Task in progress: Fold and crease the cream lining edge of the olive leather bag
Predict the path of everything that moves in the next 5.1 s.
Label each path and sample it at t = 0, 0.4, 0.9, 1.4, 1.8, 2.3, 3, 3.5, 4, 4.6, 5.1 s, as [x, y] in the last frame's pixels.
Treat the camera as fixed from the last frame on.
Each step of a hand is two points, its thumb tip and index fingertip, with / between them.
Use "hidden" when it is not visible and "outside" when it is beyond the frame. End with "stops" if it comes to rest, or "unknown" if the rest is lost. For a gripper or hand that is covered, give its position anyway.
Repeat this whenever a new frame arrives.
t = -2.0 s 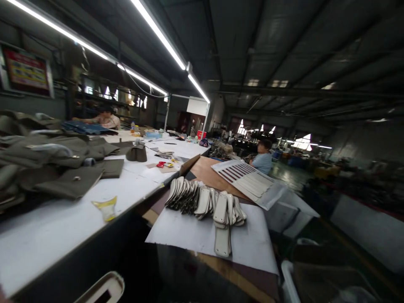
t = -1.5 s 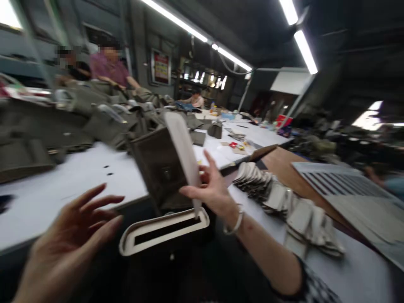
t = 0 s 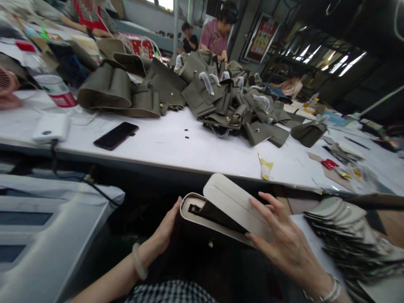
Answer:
cream base panel with olive divider: [239, 206] [222, 212] [222, 218] [218, 219] [223, 216] [222, 216] stops
olive leather bag: [215, 240] [214, 240] [216, 241] [215, 244] [214, 246] [215, 247] [213, 248] stops
left hand: [182, 199]/[193, 202] [181, 198]/[194, 200] [181, 198]/[193, 199] [181, 197]/[193, 199] [181, 197]/[194, 200] [180, 198]/[193, 200] [180, 198]/[193, 199] [181, 196]/[192, 196] [181, 195]/[193, 197] [183, 195]/[194, 195] [180, 200]/[185, 202]
right hand: [254, 227]/[253, 198] [241, 233]/[231, 207] [237, 234]/[225, 211] [225, 220]/[222, 213] [208, 218]/[198, 211] [203, 213]/[196, 206] [199, 211]/[192, 203] [200, 210]/[194, 203] [198, 213]/[191, 205] [196, 215]/[191, 207] [216, 211]/[211, 204]

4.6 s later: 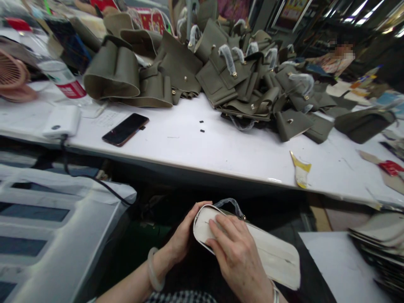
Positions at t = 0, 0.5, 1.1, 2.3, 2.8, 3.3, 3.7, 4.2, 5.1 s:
left hand: [197, 206]/[211, 205] [194, 207]/[199, 209] [196, 210]/[208, 211] unknown
right hand: [214, 237]/[208, 226] [240, 236]/[235, 228] [219, 233]/[211, 222] [220, 232]/[213, 221] [221, 231]/[214, 219] [219, 234]/[211, 221] [220, 233]/[208, 221] [221, 228]/[211, 218] [216, 228]/[211, 217]

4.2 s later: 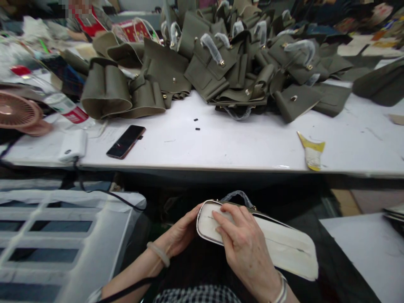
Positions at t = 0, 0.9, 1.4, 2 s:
right hand: [224, 224]/[212, 215] [218, 225]/[212, 214] [218, 224]/[213, 214] [216, 228]/[212, 219]

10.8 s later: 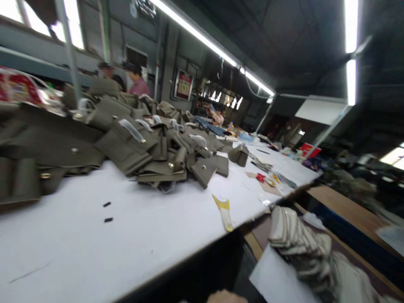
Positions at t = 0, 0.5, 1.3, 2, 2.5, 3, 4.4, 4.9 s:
left hand: [244, 293]/[241, 287] outside outside outside outside outside unknown

